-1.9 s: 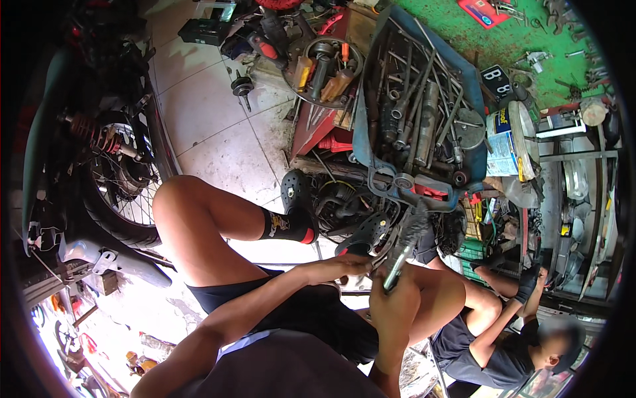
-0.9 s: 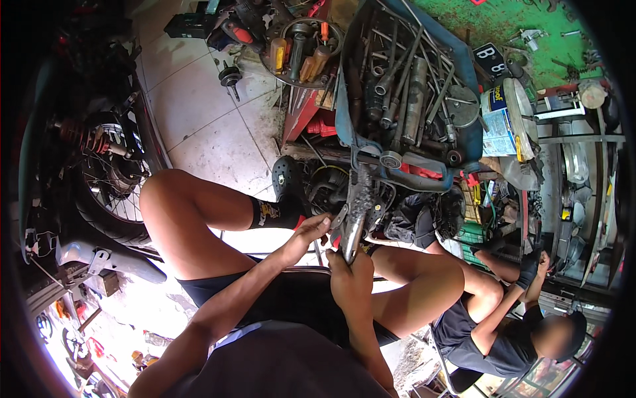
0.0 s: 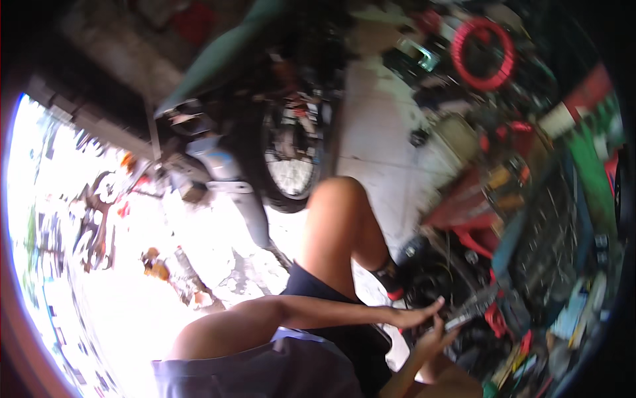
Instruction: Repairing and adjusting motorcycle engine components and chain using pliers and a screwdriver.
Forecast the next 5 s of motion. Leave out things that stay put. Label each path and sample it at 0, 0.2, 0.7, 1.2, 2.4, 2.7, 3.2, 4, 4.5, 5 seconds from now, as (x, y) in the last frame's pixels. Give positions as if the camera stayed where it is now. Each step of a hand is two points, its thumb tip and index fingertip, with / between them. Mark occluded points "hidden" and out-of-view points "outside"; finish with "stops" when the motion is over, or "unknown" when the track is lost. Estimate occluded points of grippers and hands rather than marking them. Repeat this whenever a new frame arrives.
metal locking pliers: (471, 308) (474, 303) (462, 307) (451, 308) (425, 337) (414, 323) (415, 296) (462, 255) (448, 253) (417, 270)
left hand: (444, 299)/(440, 326) (439, 275)/(438, 303) (437, 303)/(434, 313) (421, 291)/(426, 286) (389, 327)/(381, 320) (384, 318)/(376, 311) (403, 285)/(397, 278) (443, 256)/(431, 257) (433, 265)/(432, 257) (407, 284)/(406, 277)
right hand: (441, 318)/(455, 314) (448, 313)/(460, 306) (435, 286)/(447, 278) (427, 321)/(439, 315) (410, 350)/(411, 338) (406, 327)/(402, 323) (420, 292)/(415, 285) (462, 272)/(451, 252) (443, 257)/(437, 253) (416, 272)/(408, 266)

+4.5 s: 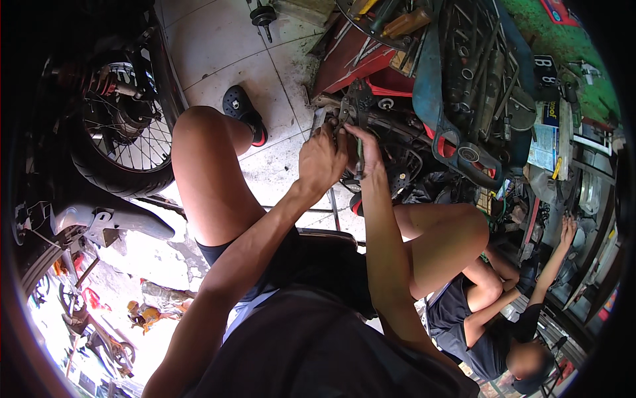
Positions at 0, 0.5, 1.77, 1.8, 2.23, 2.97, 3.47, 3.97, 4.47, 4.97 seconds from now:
metal locking pliers: (354, 117) (332, 149) (314, 167) (315, 167) (324, 147) (315, 159) (330, 152) (322, 161) (329, 155) (328, 161)
left hand: (343, 140)/(337, 131) (331, 168)/(326, 160) (312, 155)/(313, 179) (312, 155)/(314, 178) (294, 145)/(284, 154) (307, 153)/(308, 178) (306, 147)/(295, 171) (318, 158)/(313, 186) (321, 157)/(318, 179) (320, 166)/(309, 177)
right hand: (351, 124)/(341, 122) (332, 151)/(320, 149) (312, 157)/(300, 164) (311, 158)/(301, 165) (323, 151)/(316, 151) (307, 160)/(298, 162) (332, 159)/(323, 158) (314, 158)/(301, 169) (320, 162)/(312, 165) (316, 165)/(311, 169)

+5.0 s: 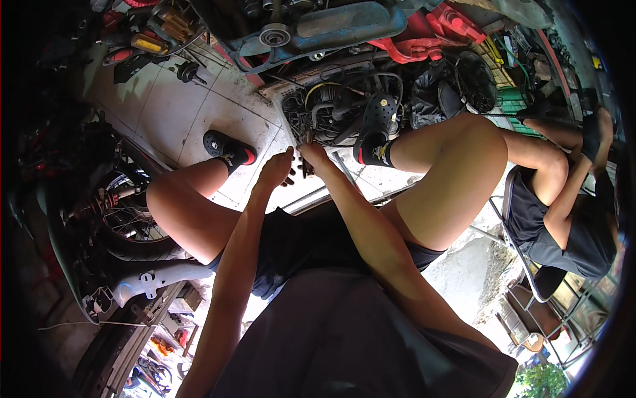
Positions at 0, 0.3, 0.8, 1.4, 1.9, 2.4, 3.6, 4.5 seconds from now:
metal locking pliers: (307, 137) (315, 137) (312, 133) (297, 128) (257, 147) (360, 67) (358, 78) (336, 91)
left hand: (292, 147)/(296, 161) (297, 153)/(293, 161) (300, 152)/(294, 158) (283, 153)/(284, 161) (293, 145)/(291, 140) (310, 150)/(305, 153) (245, 67)/(295, 120) (280, 106)/(340, 93)
right hand: (298, 147)/(298, 153) (308, 150)/(307, 152) (304, 145)/(310, 148) (297, 149)/(305, 142) (297, 181)/(318, 160) (324, 123)/(344, 103) (352, 114)/(347, 103) (369, 78)/(325, 69)

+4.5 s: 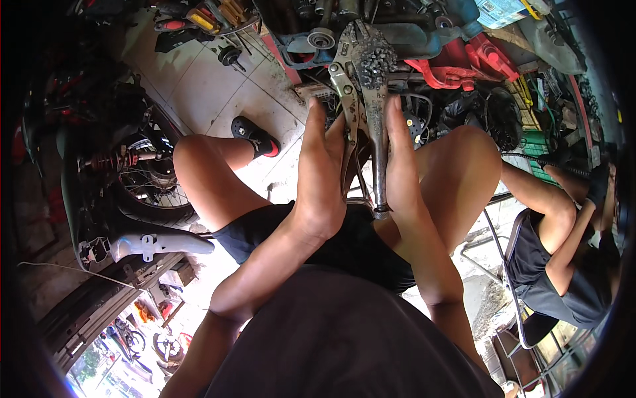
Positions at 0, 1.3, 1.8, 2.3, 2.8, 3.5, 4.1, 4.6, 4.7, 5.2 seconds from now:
metal locking pliers: (368, 99) (417, 110) (395, 98) (397, 104) (389, 110) (378, 118) (326, 140) (306, 157) (302, 157) (338, 129)
left hand: (315, 103)/(371, 103) (381, 142)/(385, 123) (373, 134)/(374, 114) (304, 137)/(322, 142) (315, 154)/(322, 162) (293, 138)/(319, 143) (291, 135)/(325, 138) (284, 154)/(312, 140) (276, 153)/(308, 138) (285, 130)/(308, 121)
right hand: (399, 93)/(361, 78) (372, 176)/(360, 143) (355, 167)/(356, 144) (356, 165)/(343, 128) (341, 168)/(339, 152) (357, 154)/(353, 133) (332, 178)/(331, 157) (300, 202)/(306, 163) (300, 202)/(304, 167) (330, 156)/(330, 173)

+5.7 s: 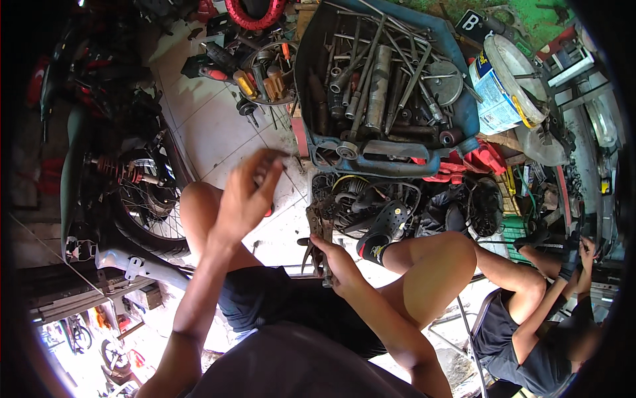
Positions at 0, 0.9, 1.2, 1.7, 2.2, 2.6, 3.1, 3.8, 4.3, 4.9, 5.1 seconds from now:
metal locking pliers: (319, 239) (326, 242) (324, 237) (324, 232) (302, 238) (301, 242) (298, 234) (296, 217) (280, 228) (268, 228) (265, 226)
black-handled screwdriver: hidden hidden hidden (227, 139) (215, 188) (201, 206) (217, 198) (217, 172) (249, 205) (247, 202) (235, 185)
left hand: (284, 164)/(287, 158) (318, 61)/(312, 50) (322, 39)/(313, 37) (193, 159)/(218, 165) (179, 206)/(203, 200) (184, 214)/(201, 233) (203, 210)/(220, 231) (199, 199)/(222, 214) (215, 207)/(230, 209) (217, 206)/(235, 214) (205, 200)/(222, 217)
right hand: (316, 236)/(312, 245) (326, 230)/(311, 238) (324, 228)/(308, 236) (321, 227)/(307, 235) (299, 230)/(289, 244) (298, 232)/(288, 245) (291, 238)/(294, 252) (290, 248)/(305, 254) (297, 252)/(294, 224) (295, 257)/(292, 226) (293, 256)/(289, 227)

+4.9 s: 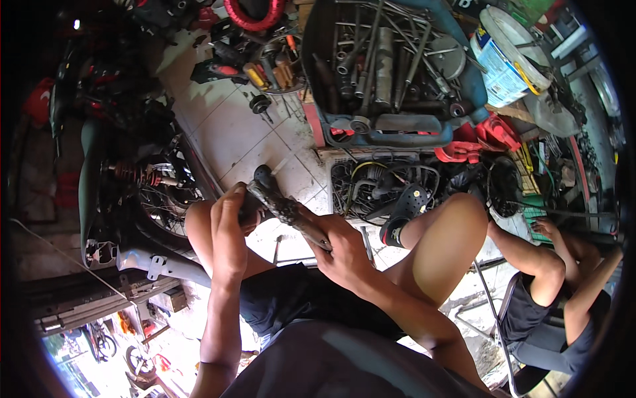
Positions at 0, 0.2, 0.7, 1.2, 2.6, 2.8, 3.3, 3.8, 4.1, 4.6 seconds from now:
metal locking pliers: (286, 212) (283, 209) (315, 199) (359, 174) (351, 162) (359, 161) (390, 165) (399, 162) (411, 165) (417, 168)
black-handled screwdriver: (263, 185) (251, 170) (264, 139) (309, 141) (294, 155) (303, 155) (341, 164) (347, 163) (363, 69) hidden
left hand: (234, 190)/(252, 197) (222, 186)/(239, 202) (236, 160)/(264, 174) (294, 163)/(303, 159) (271, 178)/(290, 171) (283, 181)/(307, 171) (318, 195)/(342, 180) (337, 191)/(342, 181) (349, 78)/(330, 80) (380, 52)/(366, 45)
right hand: (316, 239)/(310, 207) (314, 238)/(308, 208) (327, 231)/(328, 213) (355, 223)/(345, 231) (350, 211)/(342, 195) (352, 212)/(351, 186) (364, 209)/(365, 184) (374, 199)/(372, 180) (385, 195)/(382, 181) (394, 195)/(383, 184)

